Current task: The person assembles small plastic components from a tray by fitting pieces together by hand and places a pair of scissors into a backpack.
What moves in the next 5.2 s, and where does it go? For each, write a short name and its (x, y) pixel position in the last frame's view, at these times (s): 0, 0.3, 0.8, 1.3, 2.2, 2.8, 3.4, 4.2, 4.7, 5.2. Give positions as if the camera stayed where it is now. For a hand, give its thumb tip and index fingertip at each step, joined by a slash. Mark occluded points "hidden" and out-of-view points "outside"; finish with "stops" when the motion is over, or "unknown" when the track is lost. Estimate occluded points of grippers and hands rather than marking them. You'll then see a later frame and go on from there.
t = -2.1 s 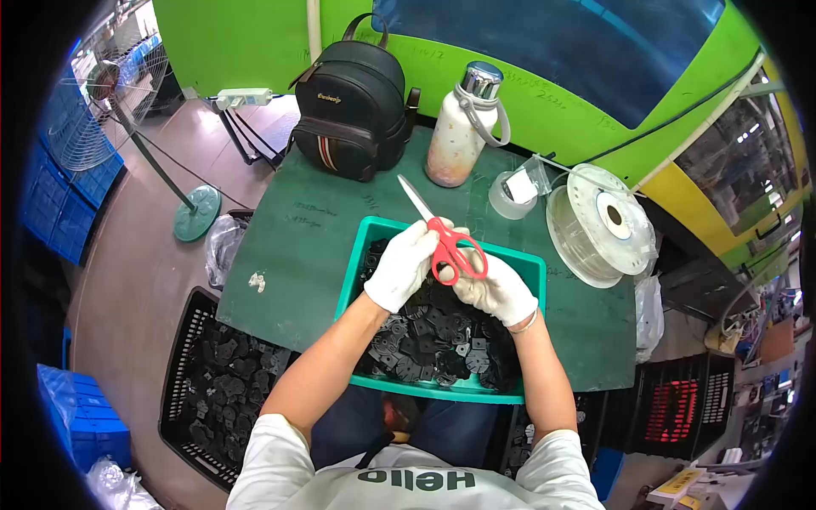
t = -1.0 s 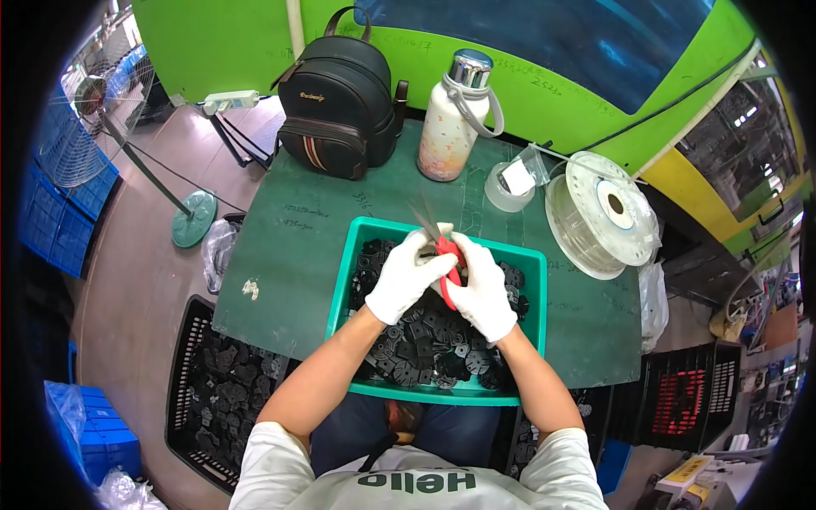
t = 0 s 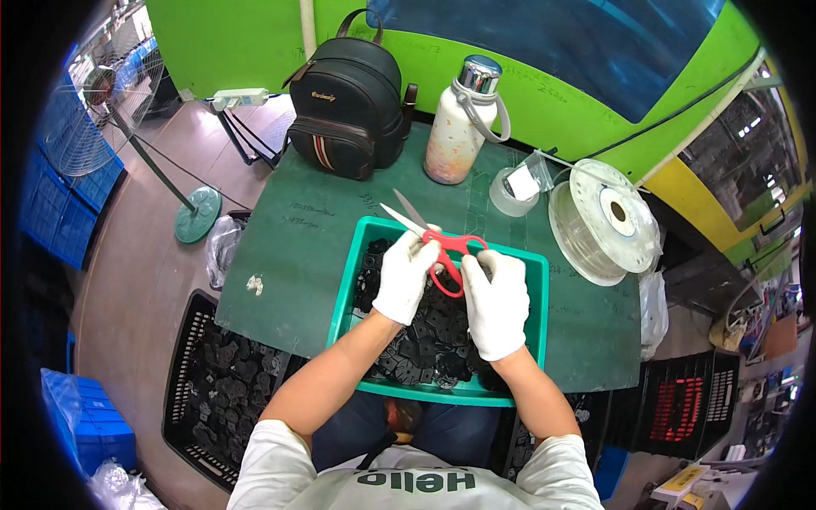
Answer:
red-handled scissors: (440, 242) (455, 255) (459, 263) (454, 256) (449, 271) (468, 251) (495, 240) (588, 246) (652, 290) (649, 280)
left hand: (435, 243)/(437, 231) (446, 250)/(451, 239) (459, 260)/(460, 233) (456, 257)/(453, 224) (424, 234)/(434, 224) (417, 225)/(430, 222) (429, 229)/(437, 228) (432, 234)/(438, 231) stops
right hand: (467, 277)/(473, 255) (481, 270)/(456, 257) (474, 301)/(445, 271) (448, 287)/(463, 240) (483, 299)/(430, 279) (476, 276)/(451, 263) (489, 252)/(479, 241) (578, 244)/(578, 242) (662, 278)/(646, 286) (657, 266)/(648, 273)

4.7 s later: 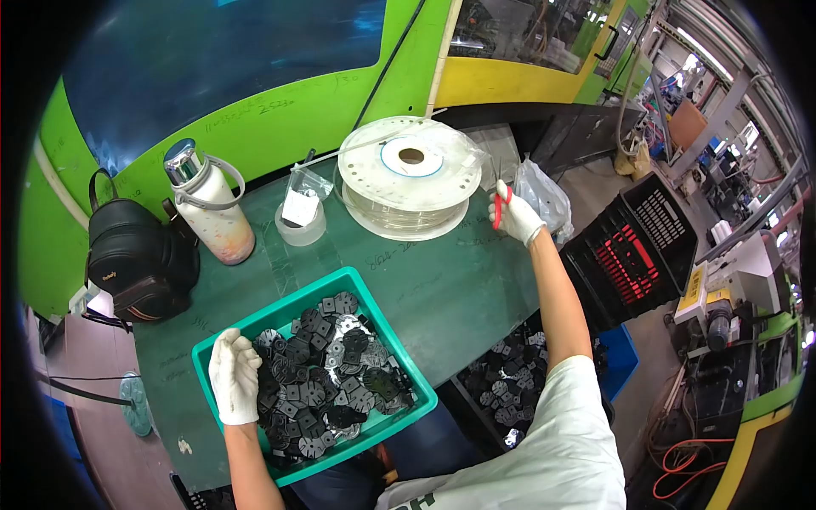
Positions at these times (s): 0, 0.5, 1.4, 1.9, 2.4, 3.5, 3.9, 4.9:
red-handled scissors: (498, 199) (489, 192) (272, 326) (250, 340) (243, 338) (237, 343) (250, 342) (256, 347)
left hand: (223, 341)/(234, 331) (223, 340)/(233, 330) (237, 348)/(249, 326) (245, 349)/(246, 326) (233, 349)/(232, 324) (239, 353)/(227, 319) (251, 355)/(234, 320) (242, 351)/(248, 346)
right hand: (500, 181)/(491, 199) (486, 174)/(483, 186) (282, 368)/(270, 328) (279, 353)/(253, 327) (275, 336)/(263, 305) (274, 355)/(259, 342) (282, 349)/(263, 324) (272, 352)/(270, 365)

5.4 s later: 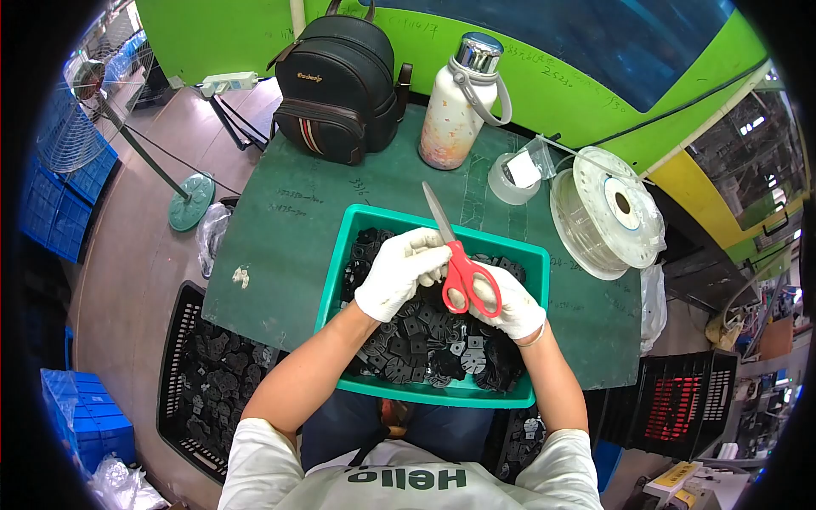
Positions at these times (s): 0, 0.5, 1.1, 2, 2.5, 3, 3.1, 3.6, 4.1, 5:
red-handled scissors: (460, 259) (460, 257) (471, 250) (504, 232) (600, 186) (575, 179) (546, 181) (478, 167) (469, 170) (469, 170)
left hand: (446, 249)/(449, 250) (445, 245)/(447, 251) (443, 243)/(451, 235) (452, 257)/(456, 250) (449, 255)/(453, 250) (450, 257)/(456, 253) (452, 258)/(458, 254) (453, 258)/(459, 256) (453, 259)/(460, 256) (356, 293)/(376, 289)
right hand: (479, 280)/(445, 270) (480, 275)/(445, 271) (481, 283)/(452, 262) (493, 258)/(485, 233) (602, 199)/(611, 188) (579, 194)/(587, 183) (550, 195)/(555, 183) (479, 169)/(489, 172) (481, 183)/(483, 186) (435, 338)/(442, 322)

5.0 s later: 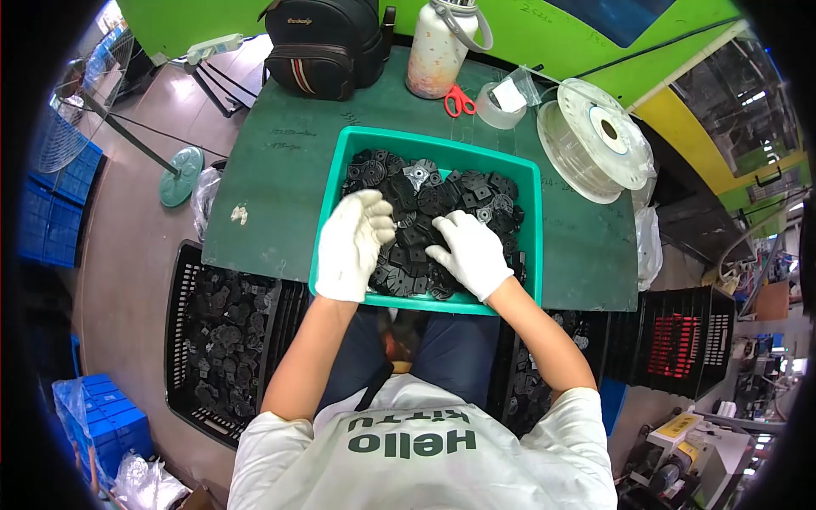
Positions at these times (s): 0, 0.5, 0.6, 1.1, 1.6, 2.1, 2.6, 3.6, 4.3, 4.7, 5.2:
stack of black plastic plates: hidden (412, 272) (405, 261) (385, 236) (382, 230) (382, 231) (386, 239) (378, 236) (374, 235) (345, 240) (233, 327)
black plastic plate: hidden hidden hidden hidden hidden hidden hidden hidden (405, 234) (524, 351) hidden
left hand: (354, 195)/(374, 193) (424, 241)/(439, 237) (415, 234)/(423, 221) (377, 214)/(381, 200) (342, 203)/(382, 197) (344, 201)/(382, 192) (374, 218)/(383, 208) (375, 218)/(380, 208) (380, 232)/(392, 207) (352, 224)/(359, 199) (241, 319)/(239, 308)
right hand: (434, 246)/(439, 229) (440, 264)/(427, 253) (452, 239)/(441, 230) (460, 205)/(455, 184) (438, 240)/(448, 216) (415, 248)/(427, 226) (445, 219)/(444, 213) (443, 204)/(445, 192) (402, 255)/(403, 236) (528, 355)/(519, 346) (527, 352)/(522, 351)

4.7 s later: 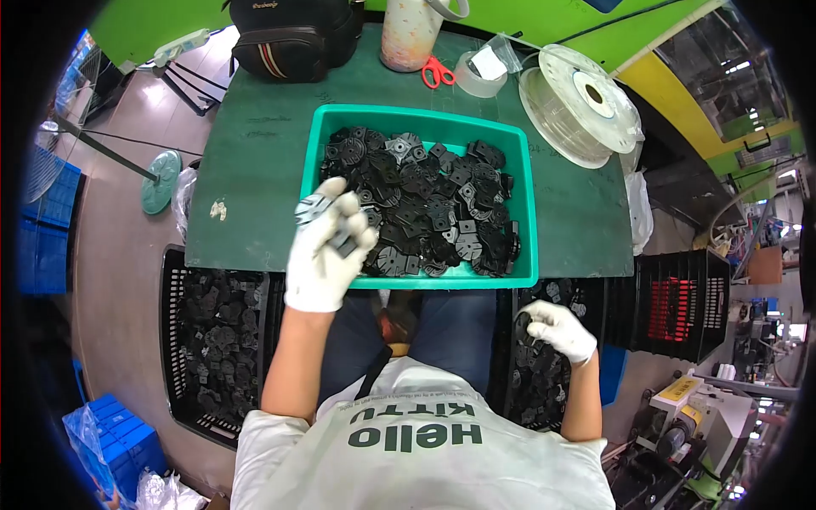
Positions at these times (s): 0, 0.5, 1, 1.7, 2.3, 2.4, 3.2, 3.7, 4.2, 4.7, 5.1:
stack of black plastic plates: (328, 223) (225, 328) (235, 315) hidden hidden hidden hidden hidden hidden hidden hidden
stack of black plastic plates: hidden hidden hidden hidden (406, 265) (405, 291) (388, 275) (369, 292) (366, 286) (365, 240) (364, 219)
left hand: (333, 205)/(339, 178) (232, 318)/(229, 307) (242, 317)/(223, 306) (369, 308)/(367, 305) (387, 298)/(414, 287) (396, 297)/(426, 283) (394, 293)/(378, 243) (365, 290)/(355, 256) (348, 281)/(349, 248) (339, 229)/(344, 204) (325, 202)/(345, 190)
right hand: (530, 328)/(519, 319) (528, 324)/(523, 323) (416, 261)/(386, 228) (443, 229)/(440, 211) (437, 269)/(429, 260) (431, 301)/(420, 293) (444, 237)/(451, 219) (403, 220)/(402, 204) (410, 226)/(414, 198) (425, 235)/(436, 203) (432, 228)/(441, 200)

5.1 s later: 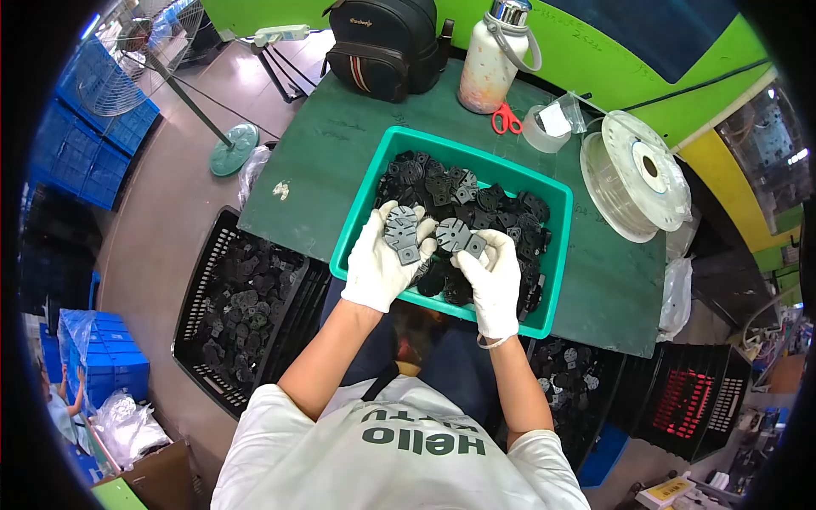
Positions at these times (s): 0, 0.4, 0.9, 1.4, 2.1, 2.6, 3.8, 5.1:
black plastic plate: (459, 237) (448, 238) (441, 240) (435, 243) (432, 244) (433, 243) hidden hidden
left hand: (374, 209)/(394, 204) (378, 209)/(398, 200) (386, 214)/(405, 204) (384, 213)/(403, 205) (387, 211)/(406, 205) (386, 211)/(403, 207) (389, 220)/(391, 206) (370, 213)/(394, 207)
right hand: (460, 256)/(475, 235) (449, 256)/(467, 238) (442, 258)/(457, 241) (436, 262)/(449, 244) (431, 264)/(448, 247) (431, 264)/(448, 253) (489, 213)/(493, 215) (456, 221)/(462, 214)

